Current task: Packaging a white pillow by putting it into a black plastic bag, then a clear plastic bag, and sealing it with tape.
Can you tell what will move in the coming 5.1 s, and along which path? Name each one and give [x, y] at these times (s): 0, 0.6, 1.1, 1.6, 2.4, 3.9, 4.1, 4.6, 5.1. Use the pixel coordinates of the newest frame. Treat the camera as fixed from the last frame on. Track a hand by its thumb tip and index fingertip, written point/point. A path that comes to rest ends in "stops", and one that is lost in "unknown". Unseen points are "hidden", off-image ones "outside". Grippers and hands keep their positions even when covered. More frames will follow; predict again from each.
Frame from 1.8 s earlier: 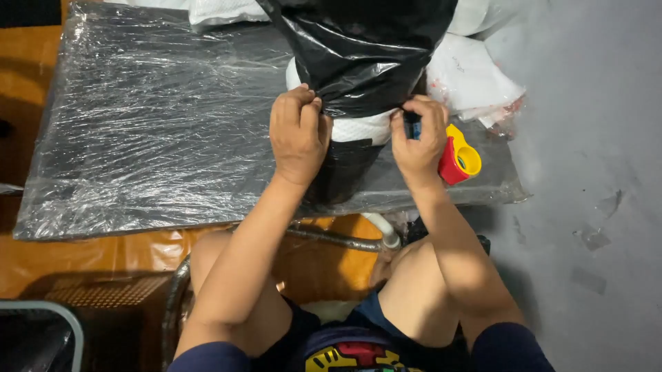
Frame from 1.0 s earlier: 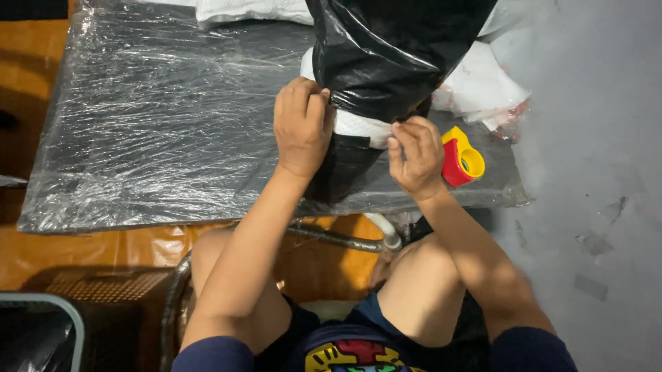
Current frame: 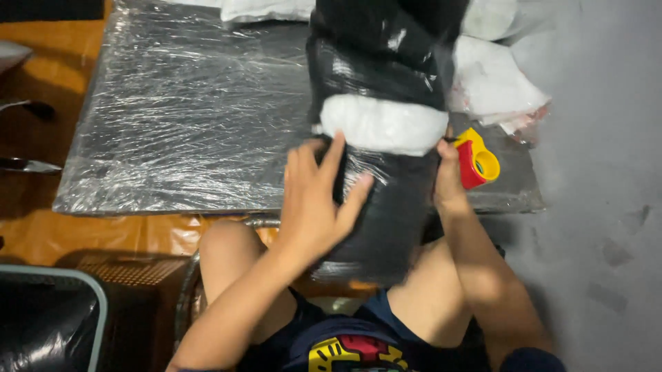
black plastic bag: [383, 46] [319, 110] [321, 112] [317, 110] [305, 117] [286, 117] [291, 114] [294, 116] [307, 117]
white pillow in black wrap: [374, 196] [345, 250] [345, 252] [343, 254] [348, 261] [361, 264] stops
left hand: [372, 181]/[342, 133] [335, 217]/[310, 198] [349, 195]/[327, 169] [336, 188]/[331, 173] [345, 216]/[340, 206] [364, 185]/[363, 153] [370, 192]/[365, 169] [373, 207]/[371, 186] [371, 199]/[372, 173]
right hand: [451, 136]/[430, 127] [388, 196]/[392, 168] [361, 207]/[357, 188] [352, 209]/[346, 189] [369, 207]/[356, 194] [373, 208]/[369, 186] [371, 211]/[369, 192] [385, 185]/[385, 174] [385, 177]/[382, 176]

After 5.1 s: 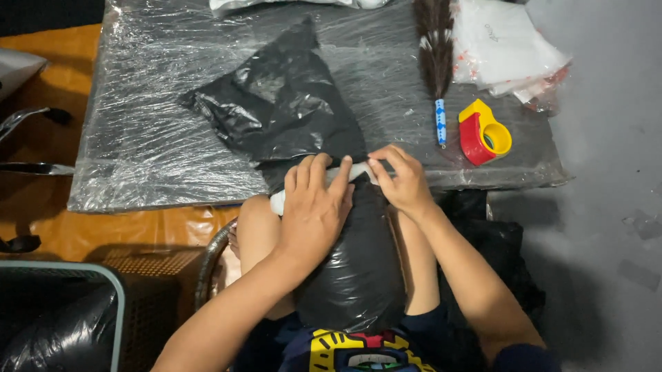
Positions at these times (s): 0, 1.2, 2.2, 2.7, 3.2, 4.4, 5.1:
black plastic bag: [281, 105] [299, 113] [292, 116] [283, 117] [291, 115] [326, 100] [320, 110]
white pillow in black wrap: [352, 250] [348, 248] [341, 249] [336, 246] [341, 245] [342, 254] [340, 248]
left hand: [351, 185]/[349, 157] [368, 206]/[344, 172] [358, 192]/[342, 162] [334, 214]/[305, 185] [341, 214]/[315, 180] [326, 218]/[294, 183] [341, 214]/[308, 188]
right hand: [372, 160]/[369, 159] [364, 157]/[365, 151] [372, 188]/[374, 187] [329, 163]/[327, 158] [329, 161]/[332, 163] [392, 185]/[392, 181] [369, 188]/[374, 185]

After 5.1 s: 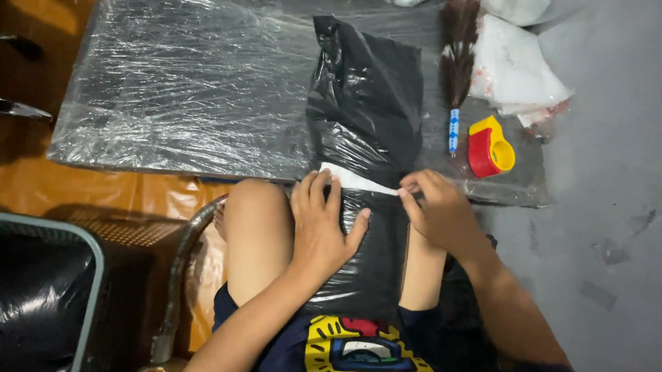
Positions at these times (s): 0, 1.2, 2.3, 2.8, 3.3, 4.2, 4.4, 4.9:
black plastic bag: [366, 103] [347, 96] [343, 112] [344, 114] [358, 119] [398, 84] [411, 71] [411, 64]
white pillow in black wrap: [362, 246] [355, 248] [348, 257] [353, 260] [348, 285] [355, 182] [357, 175] [353, 168]
left hand: [369, 212]/[338, 180] [370, 215]/[341, 182] [329, 214]/[314, 203] [325, 228]/[308, 217] [346, 215]/[299, 170] [348, 155]/[331, 111] [346, 151]/[330, 109] [352, 139]/[328, 83]
right hand: [400, 190]/[405, 188] [347, 165]/[360, 174] [391, 169]/[398, 156] [392, 177]/[409, 157] [391, 230]/[431, 178] [398, 149]/[425, 107] [402, 146]/[413, 121] [420, 137]/[401, 151]

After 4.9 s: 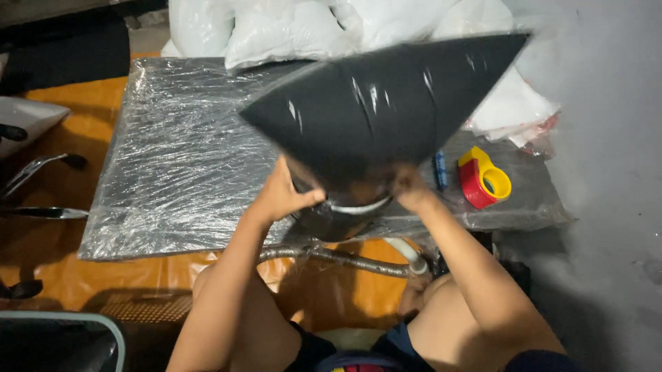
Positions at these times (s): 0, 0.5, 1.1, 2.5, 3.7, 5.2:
black plastic bag: [372, 119] [323, 83] [308, 118] [289, 123] [281, 125] [278, 130]
white pillow in black wrap: [339, 222] [333, 220] [339, 234] [323, 233] [317, 239] [316, 239]
left hand: [329, 198]/[302, 150] [294, 153]/[286, 135] [319, 179]/[312, 162] [347, 198]/[329, 174] [321, 186]/[313, 176] [342, 218]/[317, 181]
right hand: [397, 182]/[388, 194] [369, 184]/[388, 130] [347, 173]/[368, 155] [338, 165]/[335, 155] [340, 179]/[343, 176] [317, 170]/[324, 168]

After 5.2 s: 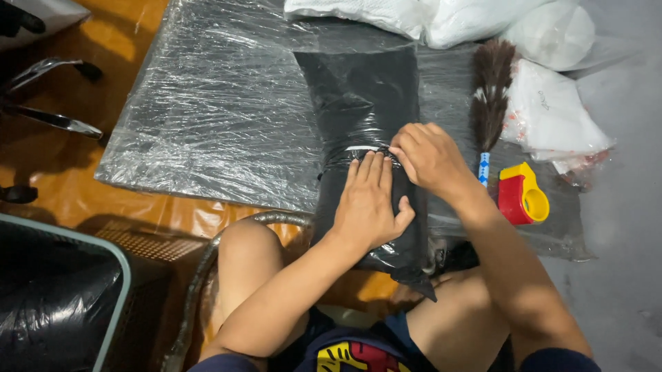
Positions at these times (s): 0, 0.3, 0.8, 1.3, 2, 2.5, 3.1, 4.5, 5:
black plastic bag: [364, 98] [368, 102] [375, 103] [379, 102] [440, 84] [374, 90] [395, 88] [408, 97] [406, 90]
white pillow in black wrap: [372, 217] [373, 221] [372, 224] [375, 230] [389, 202] [376, 203] [380, 206] [385, 206] [386, 206]
left hand: [406, 202]/[387, 159] [405, 200]/[393, 161] [393, 200]/[381, 156] [368, 199]/[358, 161] [368, 172]/[362, 132] [367, 186]/[310, 110] [385, 194]/[320, 103] [387, 198]/[332, 113] [386, 199]/[330, 116]
right hand: [392, 148]/[399, 148] [398, 163]/[403, 162] [438, 146]/[439, 138] [413, 149]/[413, 141] [403, 175]/[478, 148] [390, 181]/[452, 117] [433, 181]/[478, 125] [405, 176]/[429, 128] [406, 178]/[427, 128]

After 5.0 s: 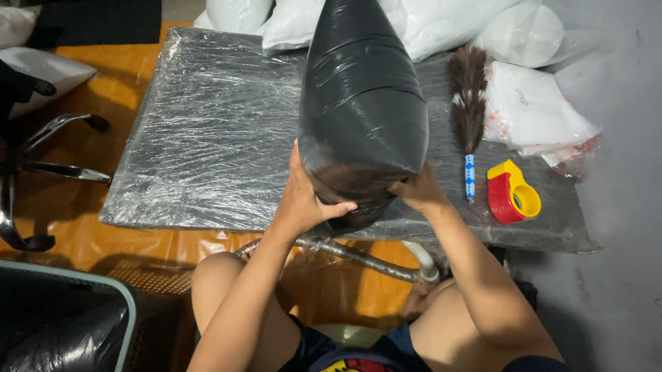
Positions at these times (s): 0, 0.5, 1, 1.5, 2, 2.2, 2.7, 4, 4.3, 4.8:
black plastic bag: [363, 103] [363, 109] [361, 114] [352, 84] [348, 86] [347, 87] [355, 94] [353, 99] [360, 103] [360, 95]
white pillow in black wrap: [360, 215] [358, 218] [353, 220] [344, 193] [354, 195] [353, 194] [357, 197] [355, 204] stops
left hand: [358, 209]/[295, 136] [357, 209]/[294, 136] [355, 213]/[294, 138] [310, 171]/[288, 125] [349, 163]/[280, 114] [348, 167]/[284, 119] [351, 173]/[292, 123] [349, 181]/[288, 114] [355, 181]/[292, 112] [337, 181]/[291, 115]
right hand: [374, 186]/[394, 135] [371, 189]/[395, 141] [359, 182]/[402, 124] [387, 177]/[403, 147] [384, 143]/[408, 101] [380, 139]/[405, 106] [383, 145]/[390, 125] [373, 174]/[388, 139] [371, 170]/[386, 133] [393, 165]/[400, 133]

